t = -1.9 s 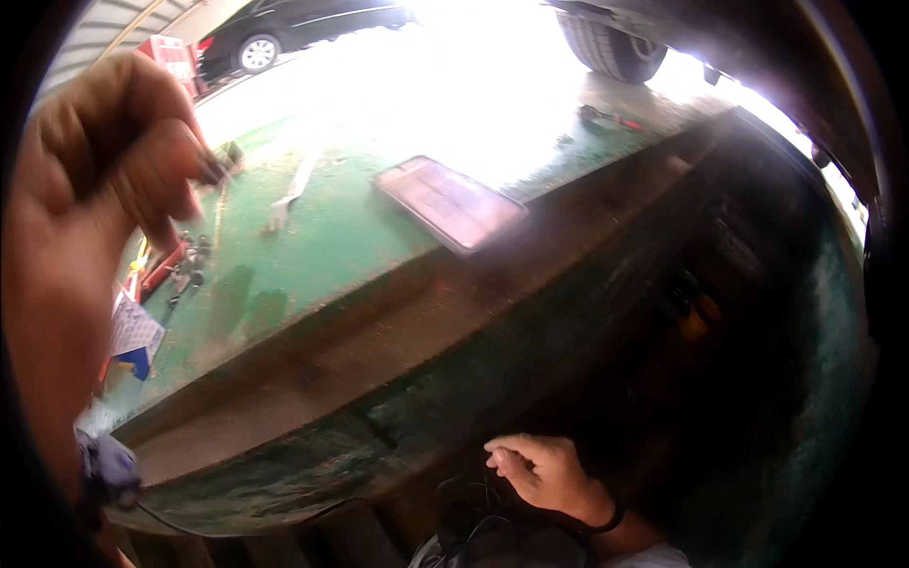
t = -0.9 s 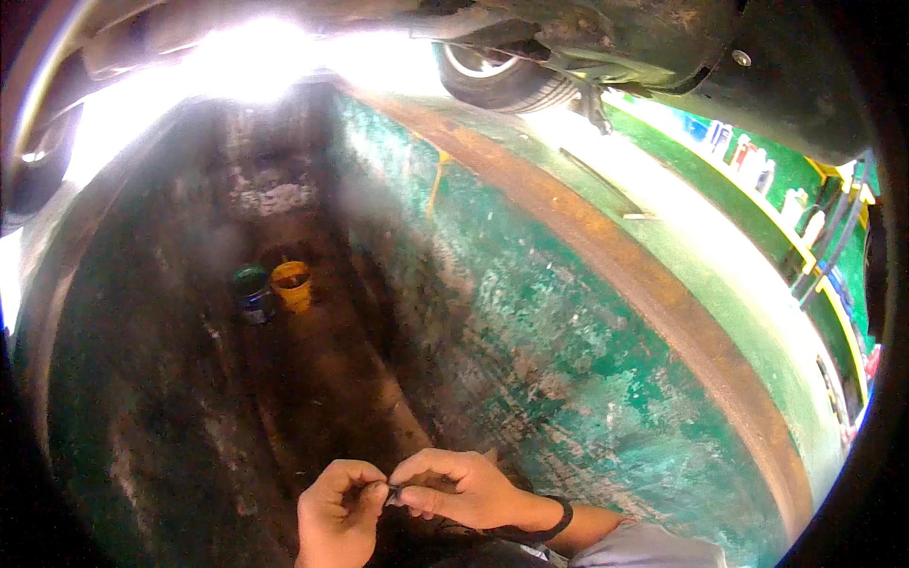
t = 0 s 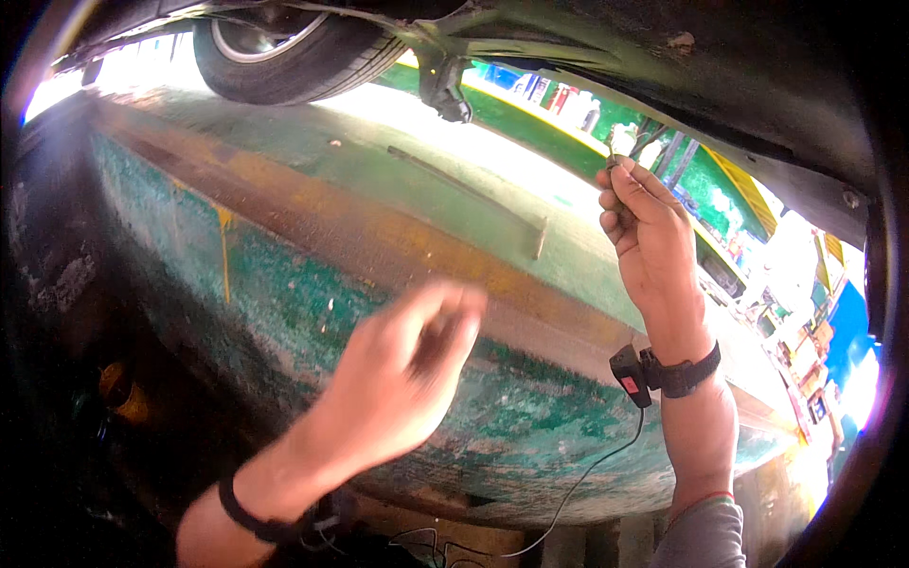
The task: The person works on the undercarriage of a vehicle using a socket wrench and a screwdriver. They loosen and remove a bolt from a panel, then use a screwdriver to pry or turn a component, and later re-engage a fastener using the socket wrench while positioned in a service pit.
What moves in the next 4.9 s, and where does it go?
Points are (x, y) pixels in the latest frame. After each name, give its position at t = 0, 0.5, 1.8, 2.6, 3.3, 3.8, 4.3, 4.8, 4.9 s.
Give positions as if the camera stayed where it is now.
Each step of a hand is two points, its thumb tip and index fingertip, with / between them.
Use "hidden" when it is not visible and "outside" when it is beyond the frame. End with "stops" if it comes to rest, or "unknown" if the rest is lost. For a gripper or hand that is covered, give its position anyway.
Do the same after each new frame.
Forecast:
small metal bolt with washer: (612, 158) (614, 128) (608, 116) (609, 102) (608, 102) (617, 102) (612, 106) (615, 95) (616, 92)
left hand: (474, 324)/(474, 306) (562, 119)/(570, 74) (536, 111)/(565, 92) (535, 103)/(579, 77) (543, 107)/(577, 81) stops
right hand: (625, 171)/(612, 165) (623, 139)/(613, 137) (609, 126)/(607, 122) (613, 106)/(606, 107) (619, 105)/(603, 107) (615, 107)/(608, 109) (621, 113)/(612, 113) (618, 104)/(605, 110) (623, 103)/(607, 101)

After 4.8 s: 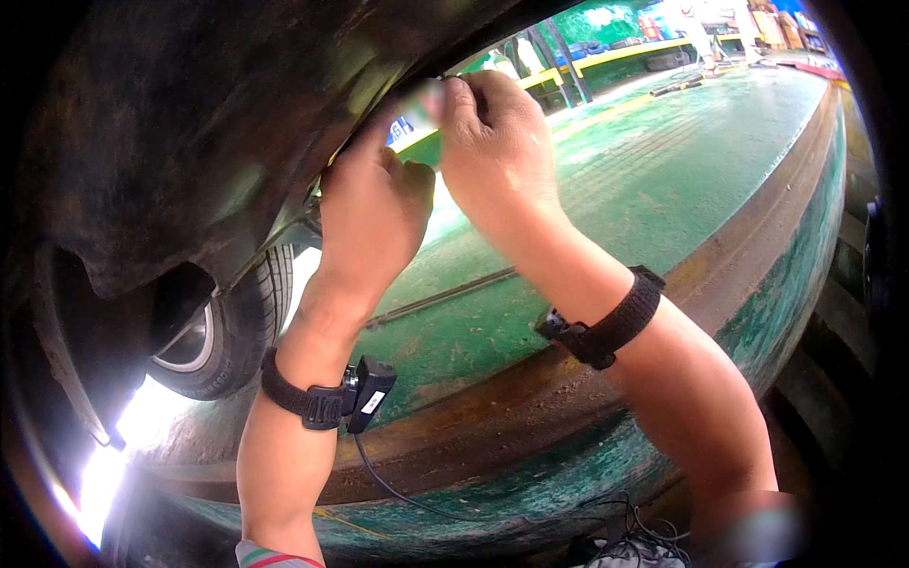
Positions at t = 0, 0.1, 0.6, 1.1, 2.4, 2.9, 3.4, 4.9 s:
small metal bolt with washer: (442, 80) (438, 76) (444, 78) (435, 83) (636, 513) hidden hidden hidden
left hand: (408, 180)/(402, 115) (408, 176)/(396, 108) (409, 179)/(388, 111) (405, 189)/(380, 117) (646, 506)/(656, 472) unknown
right hand: (454, 85)/(454, 103) (456, 77)/(444, 93) (447, 78)/(452, 88) (445, 82)/(429, 100) (751, 382)/(722, 413) unknown

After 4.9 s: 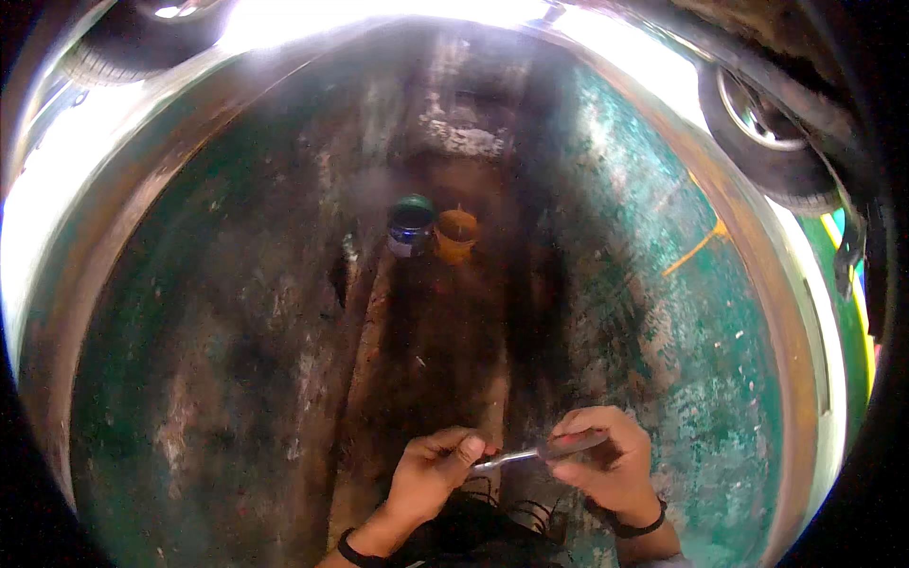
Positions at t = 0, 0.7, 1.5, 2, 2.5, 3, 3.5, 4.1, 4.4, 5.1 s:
ratchet socket wrench with red-grey handle: (543, 452) (664, 472) (693, 513) (684, 520) (793, 512) hidden hidden hidden hidden hidden
left hand: (483, 441)/(487, 451) (560, 457)/(555, 474) (582, 471)/(581, 499) (579, 479)/(576, 496) (755, 446)/(740, 436) (838, 361)/(814, 378) (799, 355)/(782, 368) (789, 350)/(776, 361) (837, 342)/(827, 343) unknown
right hand: (546, 467)/(558, 440) (580, 495)/(579, 469) (591, 524)/(608, 500) (600, 517)/(604, 507) (736, 467)/(766, 455) unknown

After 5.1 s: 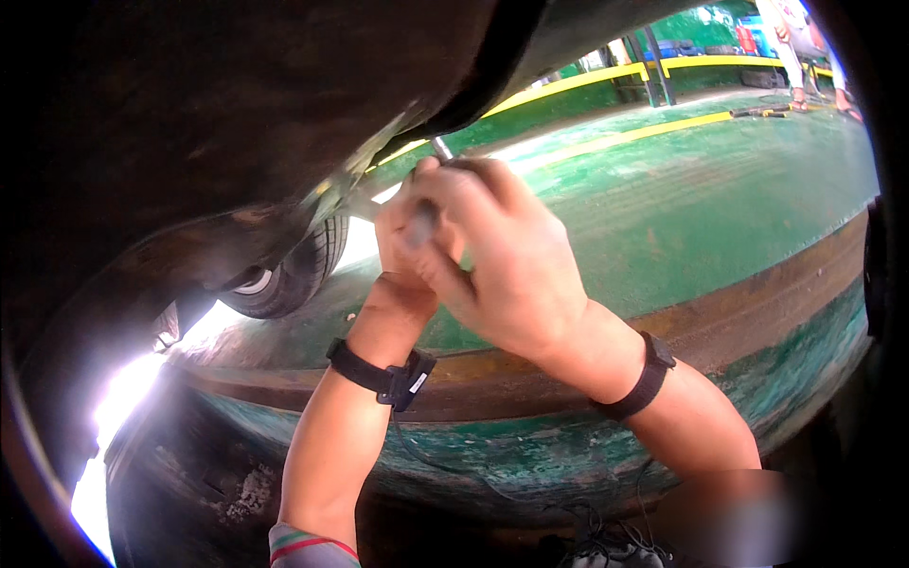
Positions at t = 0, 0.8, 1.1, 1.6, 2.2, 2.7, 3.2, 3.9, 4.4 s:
ratchet socket wrench with red-grey handle: (429, 206) (494, 142) (460, 165) (503, 147) (493, 127) (485, 145) (460, 157) (497, 127) (477, 149)
left hand: (473, 189)/(453, 185) (448, 175)/(431, 178) (449, 172)/(438, 167) (433, 142)/(442, 149) (434, 146)/(445, 148) (419, 161)/(432, 159) (442, 144)/(446, 148) (435, 142)/(441, 150) (438, 137)/(446, 148)
right hand: (437, 219)/(451, 178) (466, 148)/(457, 168) (466, 147)/(450, 167) (464, 152)/(455, 151) (459, 147)/(457, 154) (471, 145)/(446, 157) (472, 148)/(446, 156) (458, 151)/(441, 166) (465, 145)/(443, 160)

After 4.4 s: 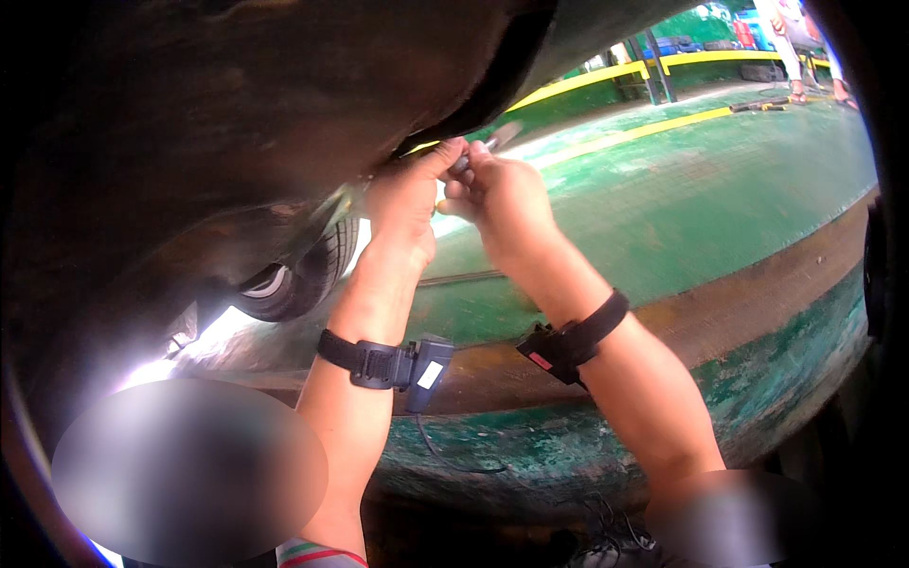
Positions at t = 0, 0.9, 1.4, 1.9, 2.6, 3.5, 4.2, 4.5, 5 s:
ratchet socket wrench with red-grey handle: (484, 148) (462, 157) (503, 126) (500, 134) (501, 137) (511, 144) (522, 154) (515, 150) (499, 143)
left hand: (447, 137)/(454, 148) (440, 134)/(452, 143) (437, 139)/(448, 145) (437, 139)/(448, 147) (412, 217)/(417, 213) (398, 272)/(395, 253) (393, 326)/(396, 302) (406, 350)/(408, 318) (403, 375)/(405, 343)
right hand: (473, 144)/(452, 159) (467, 142)/(452, 153) (471, 146)/(464, 166) (456, 141)/(458, 152) (459, 142)/(449, 162) (444, 139)/(439, 143) (457, 152)/(451, 156) (456, 149)/(450, 157) (443, 143)/(438, 156)

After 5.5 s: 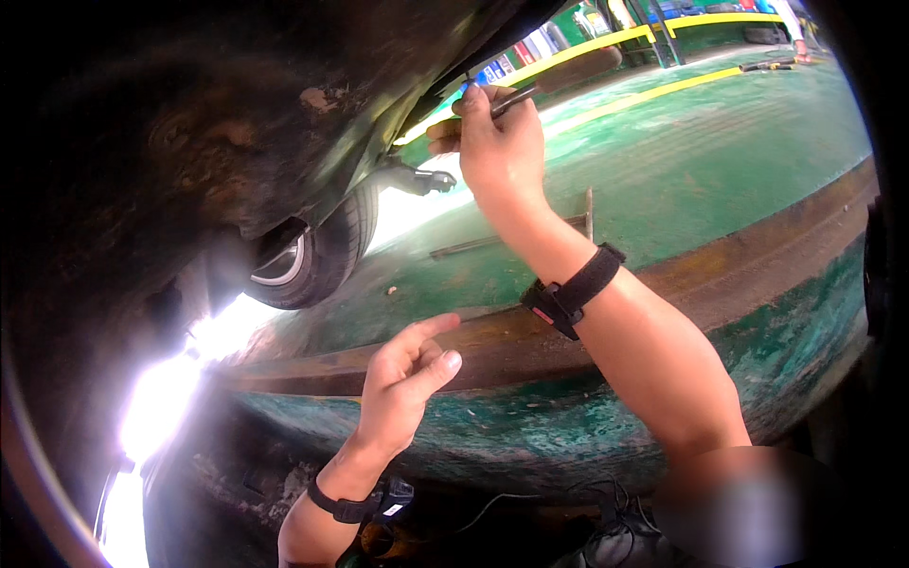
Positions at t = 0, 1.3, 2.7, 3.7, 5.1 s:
ratchet socket wrench with red-grey handle: (531, 89) (517, 90) (513, 96) (506, 104) (529, 83)
left hand: (457, 357)/(455, 322) (448, 357)/(444, 319) (480, 91)/(489, 97) (475, 84)/(479, 93) (478, 84)/(489, 91)
right hand: (470, 91)/(465, 105) (484, 76)/(480, 86) (513, 92)/(488, 103) (505, 90)/(489, 102) (497, 96)/(493, 108)

